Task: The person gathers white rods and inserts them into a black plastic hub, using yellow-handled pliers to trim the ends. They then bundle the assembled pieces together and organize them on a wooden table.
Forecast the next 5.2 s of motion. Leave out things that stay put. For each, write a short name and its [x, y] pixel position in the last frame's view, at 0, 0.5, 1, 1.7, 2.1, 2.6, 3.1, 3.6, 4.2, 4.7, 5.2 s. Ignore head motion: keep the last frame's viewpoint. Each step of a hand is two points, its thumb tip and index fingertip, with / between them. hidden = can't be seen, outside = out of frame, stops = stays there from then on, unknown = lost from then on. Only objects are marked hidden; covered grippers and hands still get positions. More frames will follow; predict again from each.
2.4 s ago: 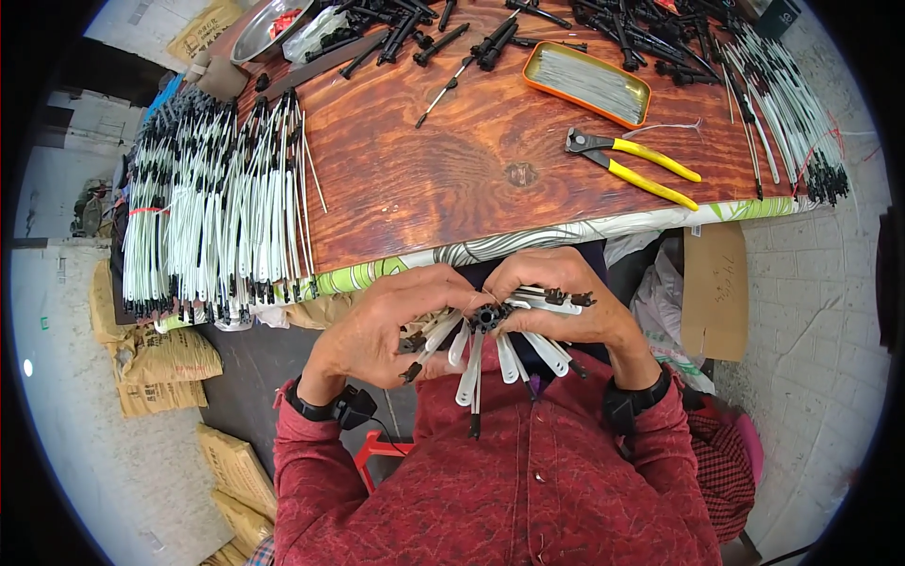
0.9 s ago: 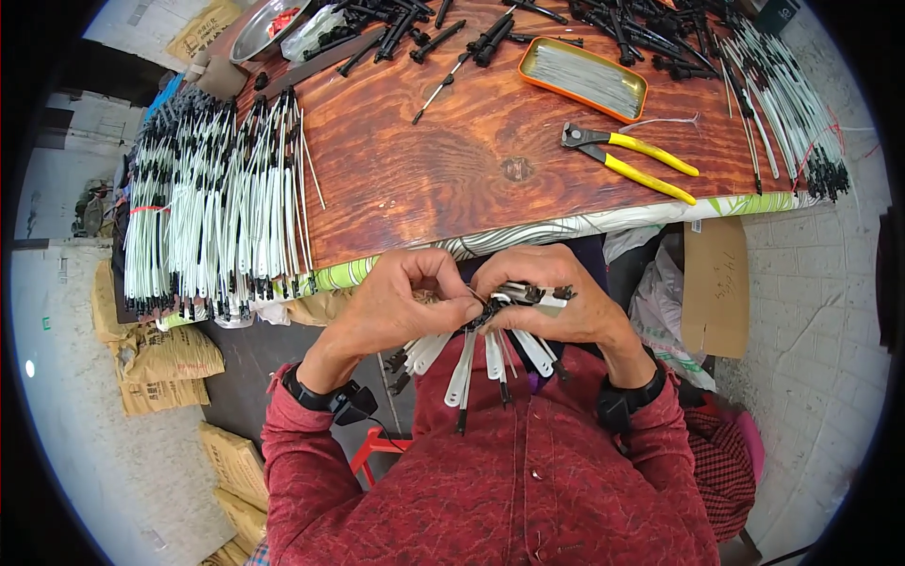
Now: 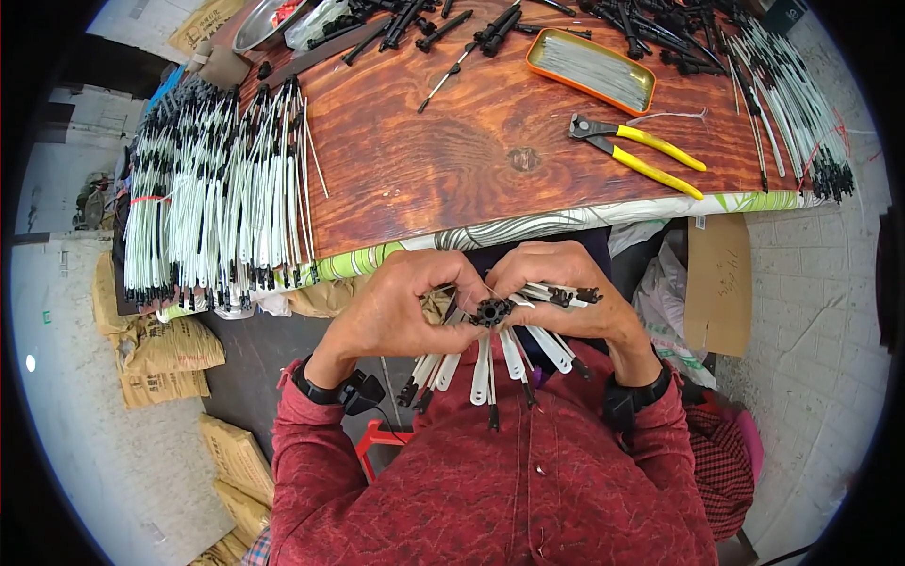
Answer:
white rod assembly with black hub: [491, 317] [490, 315] [489, 315] [484, 320] [489, 291] [473, 275] [468, 277] [476, 295] [480, 303] [461, 308] [472, 346]
left hand: [478, 330]/[473, 303] [475, 329]/[477, 299] [469, 321]/[476, 301] [465, 320]/[466, 266] [429, 272]/[415, 220] [482, 329]/[453, 252] [476, 298]/[458, 255] [482, 314]/[467, 275] [493, 316]/[479, 282] [471, 313]/[464, 281] [469, 351]/[477, 318]
right hand: [503, 324]/[502, 297] [505, 323]/[503, 296] [505, 323]/[502, 296] [497, 329]/[491, 301] [493, 305]/[501, 278] [480, 290]/[486, 266] [480, 293]/[484, 268] [487, 307]/[493, 287] [490, 312]/[500, 287] [500, 358]/[494, 297] [509, 332]/[500, 322]

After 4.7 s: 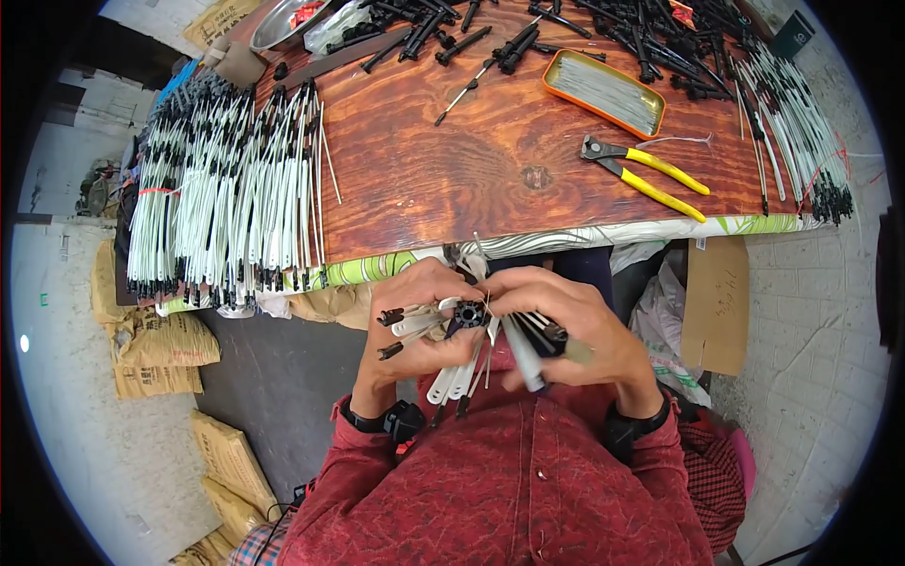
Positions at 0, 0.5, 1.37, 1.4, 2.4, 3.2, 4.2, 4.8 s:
white rod assembly with black hub: [471, 318] [479, 356] [486, 345] [486, 344] [489, 331] [489, 321] [493, 331] [492, 321]
left hand: [479, 324]/[475, 293] [476, 361]/[486, 329] [484, 349]/[501, 319] [483, 349]/[500, 319] [488, 338]/[506, 308] [495, 326]/[506, 299] [493, 342]/[511, 309] [495, 341]/[507, 305]
right hand: [507, 369]/[504, 310] [516, 344]/[507, 333] [511, 351]/[512, 330] [511, 351]/[512, 331] [521, 355]/[527, 325] [505, 331]/[514, 313] [516, 338]/[524, 314] [516, 327]/[520, 307]

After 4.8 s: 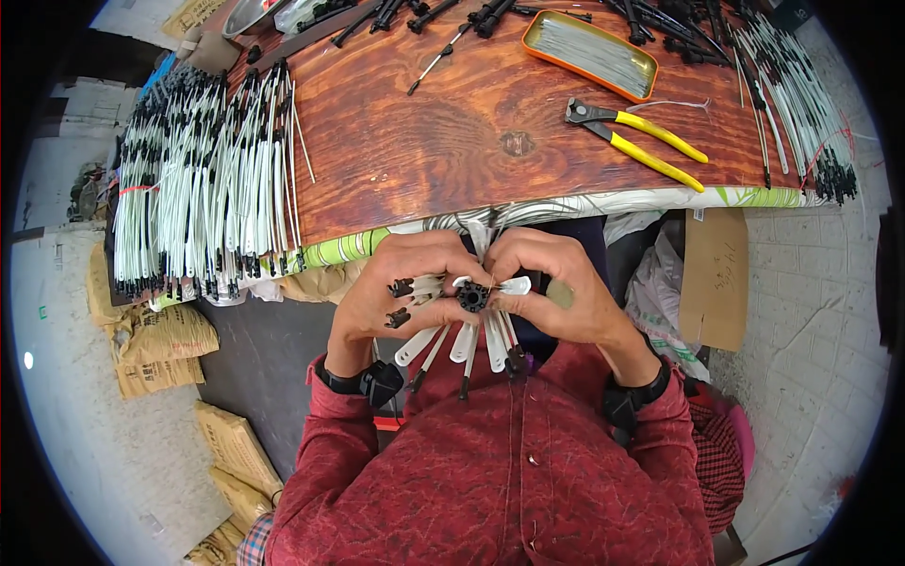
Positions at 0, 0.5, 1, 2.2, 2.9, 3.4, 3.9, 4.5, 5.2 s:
white rod assembly with black hub: [472, 300] [465, 290] [464, 286] [476, 313] [465, 295] [474, 279] [494, 282] [467, 268] [467, 273]
left hand: [476, 321]/[487, 283] [462, 310]/[452, 246] [468, 303]/[450, 246] [472, 334]/[483, 297] [471, 327]/[467, 256] [481, 311]/[450, 227] [496, 307]/[462, 227] [461, 304]/[449, 269] [485, 290]/[475, 261]
right hand: [498, 305]/[502, 285] [490, 298]/[477, 270] [487, 291]/[484, 266] [499, 305]/[495, 287] [489, 299]/[468, 268] [489, 288]/[473, 255] [504, 289]/[492, 261] [484, 278]/[478, 248] [493, 286]/[491, 260]

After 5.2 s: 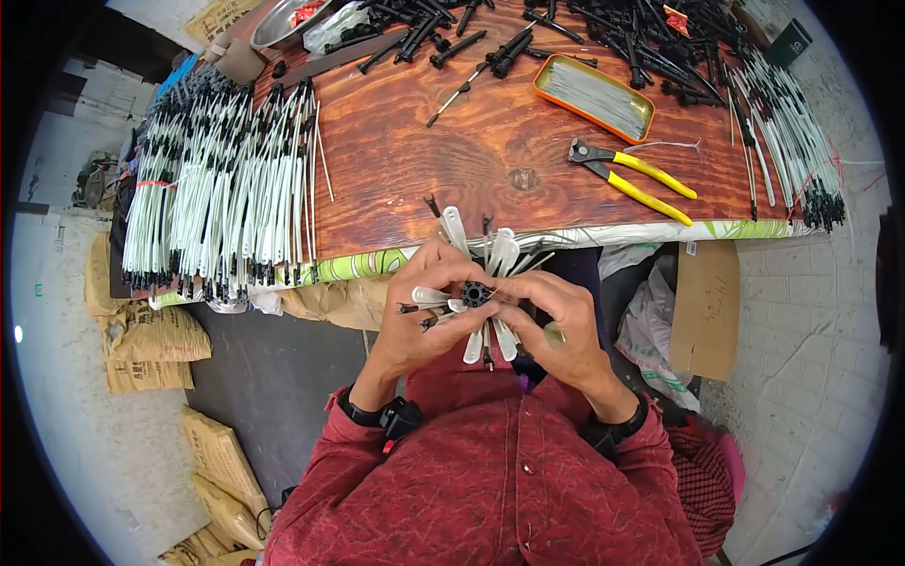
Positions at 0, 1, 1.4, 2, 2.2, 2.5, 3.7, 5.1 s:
white rod assembly with black hub: [475, 294] [493, 304] [486, 301] [472, 300] [478, 299] [480, 302] [501, 329] [497, 306]
yellow-handled pliers: [624, 171] [624, 171] [624, 171] [619, 173] [619, 178] [620, 256] [583, 332] [576, 306]
left hand: [491, 312]/[484, 284] [507, 314]/[505, 291] [504, 313]/[497, 295] [493, 310]/[489, 294] [496, 313]/[495, 294] [499, 319]/[499, 293] [518, 343]/[526, 322] [520, 315]/[520, 296]
right hand: [499, 308]/[498, 284] [522, 294]/[526, 294] [524, 303]/[522, 305] [647, 209]/[658, 199] [648, 209]/[658, 196] [621, 293]/[619, 284] [613, 351]/[581, 344] [608, 317]/[582, 300]

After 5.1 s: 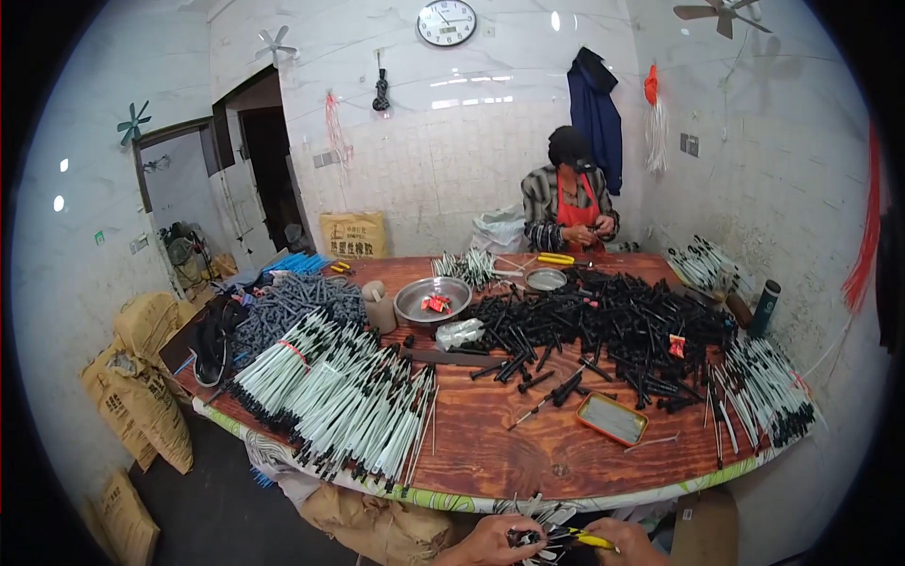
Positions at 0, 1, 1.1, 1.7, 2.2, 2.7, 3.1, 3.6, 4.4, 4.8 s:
yellow-handled pliers: [580, 538] [568, 551] [569, 548] [574, 549] [572, 555] [576, 557] [569, 553] [567, 561] [570, 552] outside
left hand: [541, 541]/[543, 531] [529, 554]/[539, 531] [529, 552]/[540, 530] [527, 558]/[543, 538] [527, 556]/[540, 538] [533, 561]/[549, 538] [529, 560]/[546, 536] outside/[543, 538] stops
right hand: [602, 548]/[584, 538] outside/[571, 551] [603, 565]/[572, 548] [608, 563]/[584, 544] outside/[587, 554] outside outside outside [590, 560]/[582, 563] [588, 560]/outside

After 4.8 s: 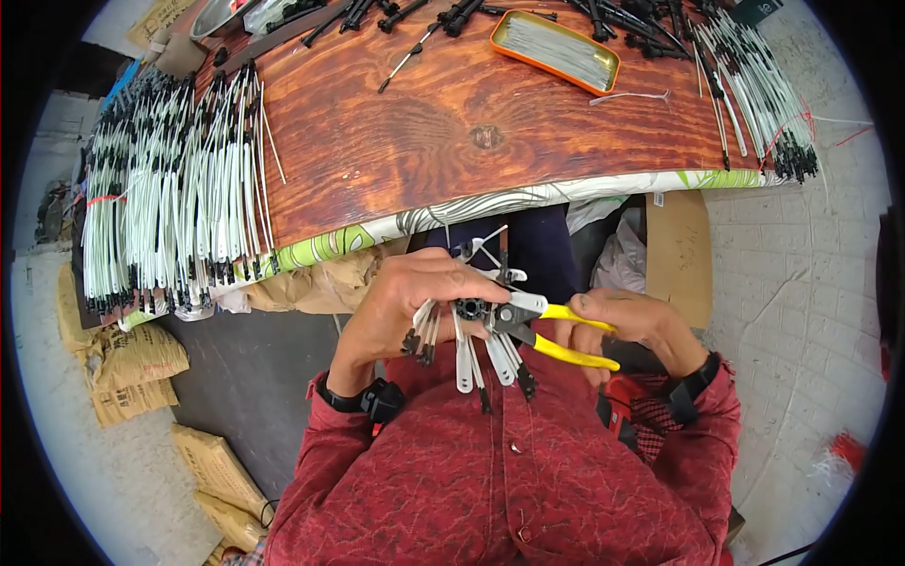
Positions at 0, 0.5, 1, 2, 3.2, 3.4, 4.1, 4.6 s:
white rod assembly with black hub: [471, 310] [473, 301] [469, 291] [474, 291] [233, 171] [228, 168] [223, 155] [223, 155]
yellow-handled pliers: [544, 328] [551, 313] [543, 297] [548, 297] [627, 157] [631, 148] [620, 113] [645, 122]
left hand: [483, 342]/[501, 294] [494, 329]/[500, 279] [488, 314]/[495, 274] [497, 319]/[502, 274] [233, 212]/[208, 168] [227, 216]/[216, 165] [176, 278]/[184, 254] [238, 227]/[238, 192]
right hand: [571, 309]/[550, 361] [576, 354]/[535, 312] [588, 311]/[549, 264] [583, 310]/[569, 286] [625, 176]/[631, 146] [629, 167]/[636, 136] [619, 145]/[644, 101] [641, 153]/[671, 121]

